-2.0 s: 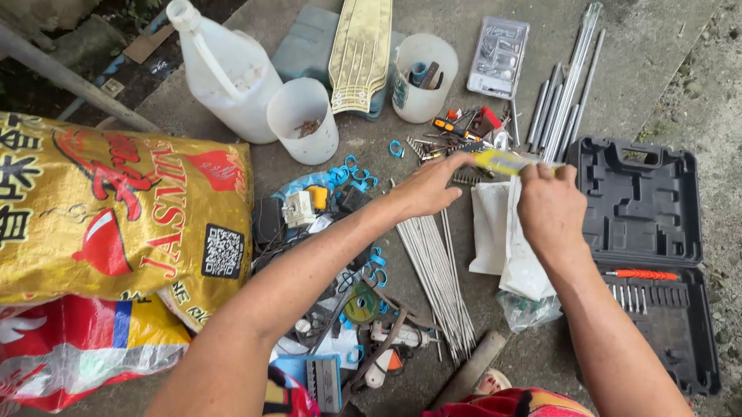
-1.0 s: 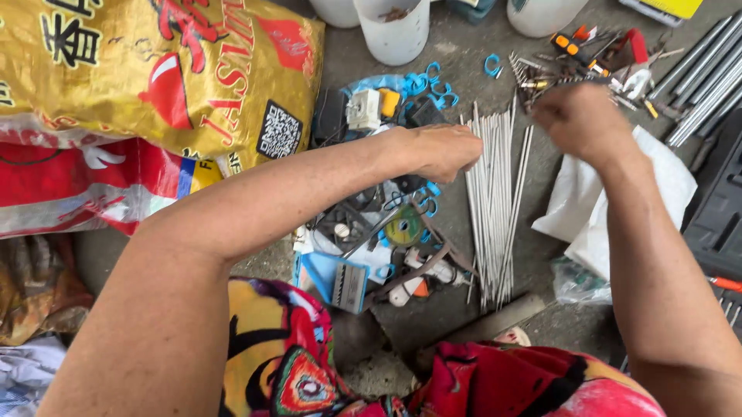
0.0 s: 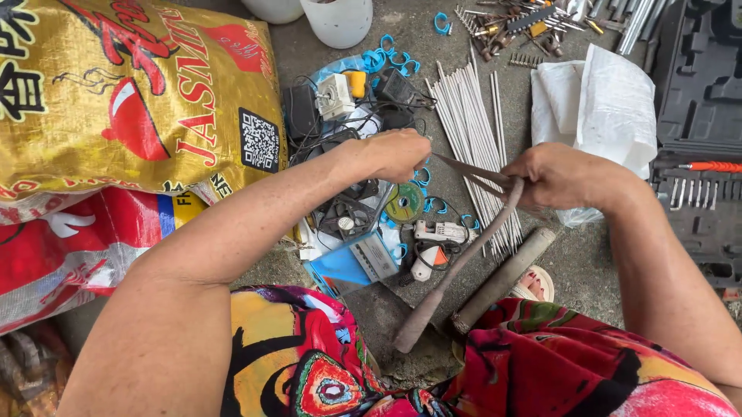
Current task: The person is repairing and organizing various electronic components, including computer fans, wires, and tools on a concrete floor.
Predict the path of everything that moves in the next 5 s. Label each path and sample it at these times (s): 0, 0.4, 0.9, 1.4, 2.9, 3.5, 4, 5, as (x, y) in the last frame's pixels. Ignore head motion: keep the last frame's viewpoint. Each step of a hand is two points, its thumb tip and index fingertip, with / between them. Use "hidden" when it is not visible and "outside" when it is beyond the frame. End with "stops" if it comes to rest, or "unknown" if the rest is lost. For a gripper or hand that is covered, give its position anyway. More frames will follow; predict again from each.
rusty pick with curved handle: (485, 236) (530, 270) (532, 266) (524, 269) stops
blue drill bit pack: (354, 262) (354, 262) (354, 262) (367, 273) outside outside stops
flat metal file: hidden hidden hidden hidden (359, 248) (359, 248) (359, 248) (456, 61)
left hand: (405, 172)/(412, 173) (431, 277)/(471, 248) (414, 249)/(458, 228) (383, 247)/(391, 244) (472, 80)/(480, 28) (414, 88)/(424, 60) (373, 168)/(381, 165) (468, 53)/(458, 72)
right hand: (519, 204)/(501, 195) (576, 251)/(577, 241) (592, 249)/(580, 226) (465, 226)/(457, 201) outside outside (418, 193)/(407, 190) (479, 121)/(466, 121)

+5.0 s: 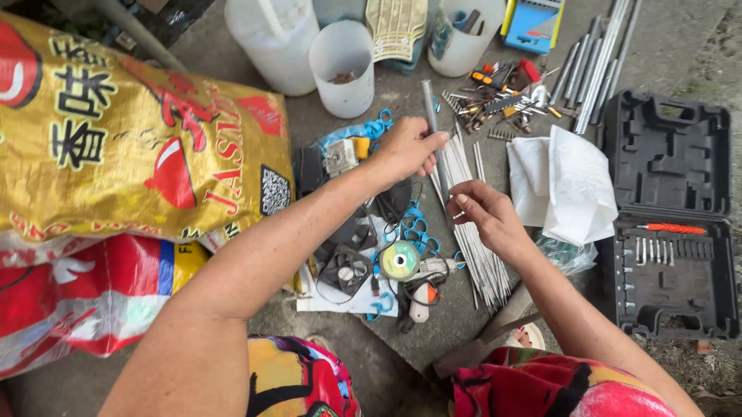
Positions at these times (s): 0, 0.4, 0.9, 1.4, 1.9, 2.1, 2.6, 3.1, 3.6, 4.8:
flat metal file: (437, 145) (556, 109) hidden hidden hidden hidden hidden hidden hidden hidden
white glue gun with cord: (424, 290) (424, 290) (424, 290) (424, 290) (424, 290) (424, 290) (424, 290) (427, 283) (454, 201) (493, 188)
bundle of welding rods: (473, 237) (473, 237) (473, 237) (473, 237) (473, 237) (465, 208) (484, 204) (466, 195) stops
white timer switch: (340, 159) (340, 159) (340, 159) (340, 159) (322, 161) (334, 154) stops
left hand: (448, 138)/(440, 152) (492, 181)/(486, 142) (379, 169)/(384, 165) (345, 205)/(351, 198) (355, 199)/(361, 189) (396, 193)/(404, 184) (433, 233)/(448, 234) (428, 230)/(431, 223) (478, 150)/(465, 147) (477, 143)/(486, 135)
right hand: (458, 196)/(448, 194) (546, 119)/(556, 122) (536, 104)/(539, 103) (383, 177)/(386, 167) (433, 195)/(438, 177) (448, 225)/(490, 184) (470, 231)/(478, 203) (450, 289)/(448, 262) (485, 189)/(492, 183) (533, 174)/(535, 167)

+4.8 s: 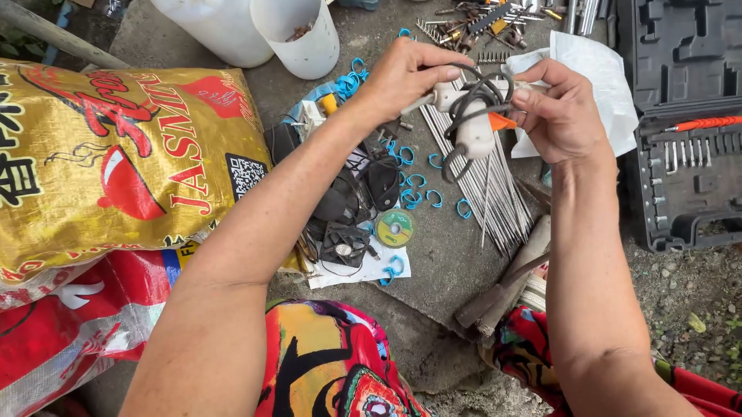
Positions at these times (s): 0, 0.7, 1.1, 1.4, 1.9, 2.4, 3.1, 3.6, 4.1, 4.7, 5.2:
white glue gun with cord: (473, 116) (443, 62) (429, 129) (412, 183) (431, 250) (443, 246) (393, 279) stops
green grinding disc: (394, 228) (394, 228) (394, 228) (394, 228) hidden hidden hidden (357, 227) (343, 192) stops
white plastic sheet: (357, 270) (357, 270) (357, 270) (357, 270) (357, 270) (357, 270) (357, 270) (357, 270) (317, 273) (333, 270) (340, 256)
blue plastic ring clip: (464, 208) (464, 208) (434, 200) hidden hidden hidden hidden hidden hidden hidden hidden
left hand: (454, 73)/(464, 61) (471, 97)/(447, 59) (428, 161)/(440, 122) (408, 210)/(428, 184) (427, 279)/(440, 257) (439, 271)/(438, 240) (413, 228)/(420, 230) (365, 170)/(382, 144) (322, 161)/(310, 85) (328, 181)/(316, 91) (330, 181)/(317, 89)
right hand: (521, 93)/(523, 84) (477, 107)/(485, 117) (440, 209)/(447, 175) (440, 160)/(435, 155) (435, 165)/(443, 165) (466, 227)/(453, 224) (417, 176)/(419, 163) (383, 233)/(404, 207) (371, 263)/(371, 255) (369, 283)/(362, 277) (381, 241)/(378, 239)

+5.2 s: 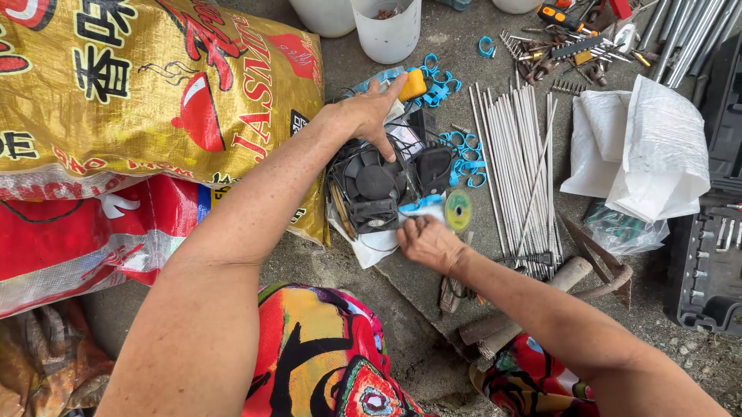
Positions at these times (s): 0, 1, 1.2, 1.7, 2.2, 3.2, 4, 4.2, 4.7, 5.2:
black plastic reel: (341, 212) (341, 212) (341, 212) (353, 180) (394, 283) stops
small black computer fan: (374, 215) (374, 215) (374, 215) (405, 172) (424, 171) (420, 144) (403, 280) stops
large black computer fan: (373, 181) (373, 181) (373, 181) (373, 181) (373, 181) (373, 181) (396, 150) (400, 155) (387, 173) (462, 204)
white timer switch: (392, 109) (382, 67) (387, 71) (379, 77) stops
white plastic sheet: (383, 241) (400, 208) (403, 212) (375, 194) stops
black oval device with cable: (434, 169) (434, 169) (434, 169) (434, 169) (434, 169) (434, 169) (434, 169) (434, 169) (436, 122) (417, 134)
left hand: (386, 165)/(400, 71) (397, 138)/(401, 54) (378, 119)/(390, 60) (356, 190)/(358, 180) (395, 271)/(402, 264) (432, 152)/(433, 125) (391, 164)/(373, 118) (391, 158)/(383, 122) (381, 156)/(388, 126) (405, 244)/(388, 222)
right hand: (414, 238)/(413, 235) (437, 186)/(432, 183) (449, 169)/(429, 169) (421, 177)/(430, 164) (446, 162)/(447, 151) (451, 140)/(435, 123) (425, 185)/(423, 172) (443, 145)/(434, 102) (448, 126)/(446, 91) (457, 189)/(453, 164)

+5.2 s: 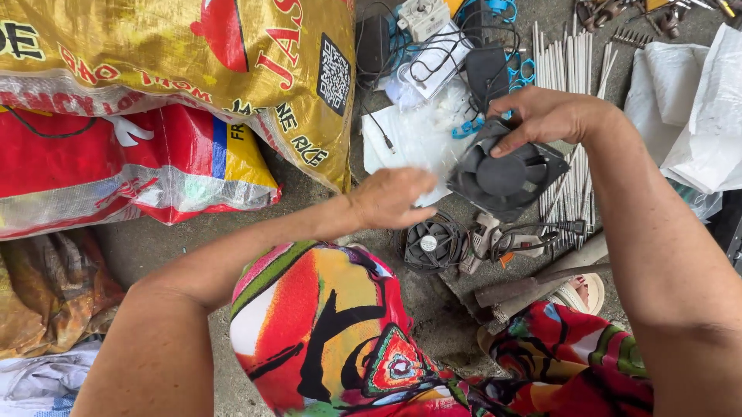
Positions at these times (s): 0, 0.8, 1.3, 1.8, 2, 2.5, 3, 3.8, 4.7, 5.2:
black plastic reel: (434, 244) (439, 245) (431, 235) (439, 238) (448, 245) (457, 238) stops
small black computer fan: (429, 242) (430, 244) (416, 236) (429, 239) (435, 244) (454, 233) (448, 224) stops
large black computer fan: (502, 173) (502, 183) (471, 217) (478, 236) (479, 240) (445, 270) stops
black power adapter: (372, 45) (372, 45) (372, 45) (372, 45) (372, 45) (372, 45) (357, 23) (462, 72) stops
white timer switch: (423, 16) (423, 16) (423, 16) (423, 16) (423, 16) (423, 16) (423, 16) outside (477, 158) (477, 191)
left hand: (431, 212)/(414, 188) (426, 258)/(434, 212) (407, 247)/(423, 222) (419, 247)/(435, 220) (424, 250)/(438, 224) (450, 233)/(462, 192) (378, 70)/outside (452, 17)/outside (476, 145)/(483, 137) (463, 212)/(456, 210)
right hand: (494, 157)/(490, 129) (492, 170)/(490, 134) (454, 210)/(452, 187) (462, 222)/(446, 199) (454, 224)/(441, 203) (469, 125)/(471, 130) (474, 89)/(478, 98) (468, 85)/(468, 75) (498, 63)/(493, 67) (465, 93)/(454, 108)

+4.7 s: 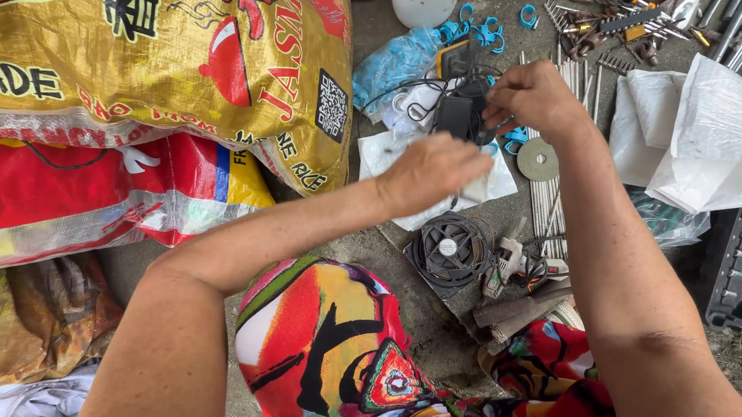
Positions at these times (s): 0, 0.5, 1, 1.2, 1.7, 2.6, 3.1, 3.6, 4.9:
white timer switch: (473, 185) (474, 218) (453, 239) stops
yellow device with cord: (456, 59) (456, 59) (456, 59) (456, 59) (455, 49) outside (524, 42) (496, 37) outside
left hand: (473, 172)/(480, 165) (461, 236)/(455, 234) (461, 193)/(462, 148) (420, 121)/(428, 110) (442, 62)/(450, 53) outside (495, 81)/(536, 21) (467, 36)/outside (558, 30)/outside
right hand: (494, 95)/(489, 98) (463, 122)/(452, 136) (477, 63)/(463, 74) (479, 53)/(458, 42) (485, 77)/(480, 75) (512, 5)/(505, 12) outside/(540, 8) outside/(553, 15) (586, 13)/(579, 25)

